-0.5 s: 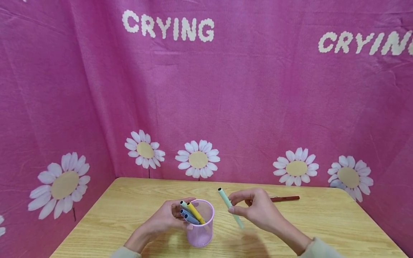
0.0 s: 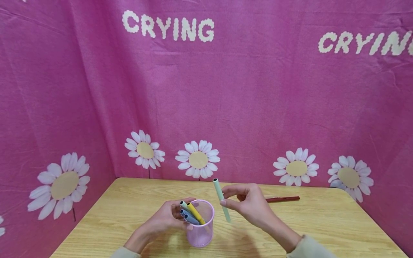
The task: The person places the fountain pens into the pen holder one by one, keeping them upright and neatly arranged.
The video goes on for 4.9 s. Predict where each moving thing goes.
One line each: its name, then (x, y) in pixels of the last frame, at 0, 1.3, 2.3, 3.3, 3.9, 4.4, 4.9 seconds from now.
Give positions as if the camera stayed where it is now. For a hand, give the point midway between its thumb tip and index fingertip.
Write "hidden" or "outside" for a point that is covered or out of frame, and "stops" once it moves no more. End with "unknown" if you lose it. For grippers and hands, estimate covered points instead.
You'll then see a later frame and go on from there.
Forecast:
mint green fountain pen: (222, 200) (206, 197) (207, 205) (200, 209) stops
right hand: (222, 195) (207, 190) (207, 199) (227, 207) (249, 211) (267, 209) (279, 207)

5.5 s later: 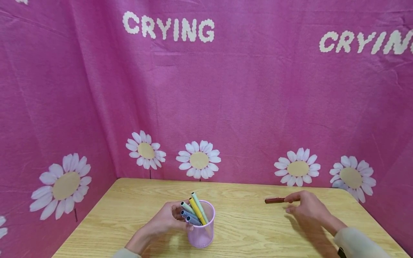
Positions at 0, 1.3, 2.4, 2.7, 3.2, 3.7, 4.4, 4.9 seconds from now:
dark red fountain pen: (283, 200) (282, 200) (281, 210) (281, 215) (280, 225) (279, 233) stops
right hand: (284, 202) (277, 198) (278, 208) (277, 213) (278, 223) (274, 231) stops

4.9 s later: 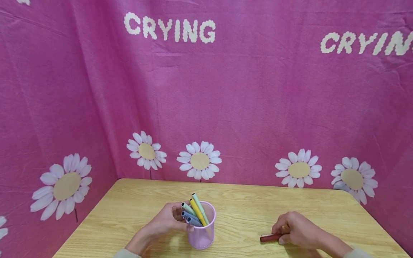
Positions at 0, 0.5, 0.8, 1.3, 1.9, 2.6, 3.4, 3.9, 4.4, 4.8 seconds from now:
dark red fountain pen: (279, 237) (278, 237) (275, 238) (272, 239) (267, 239) (253, 235) (238, 226) (228, 217) (218, 205) (211, 196)
right hand: (274, 235) (274, 234) (271, 235) (267, 234) (261, 234) (249, 229) (236, 220) (227, 212) (219, 200) (212, 192)

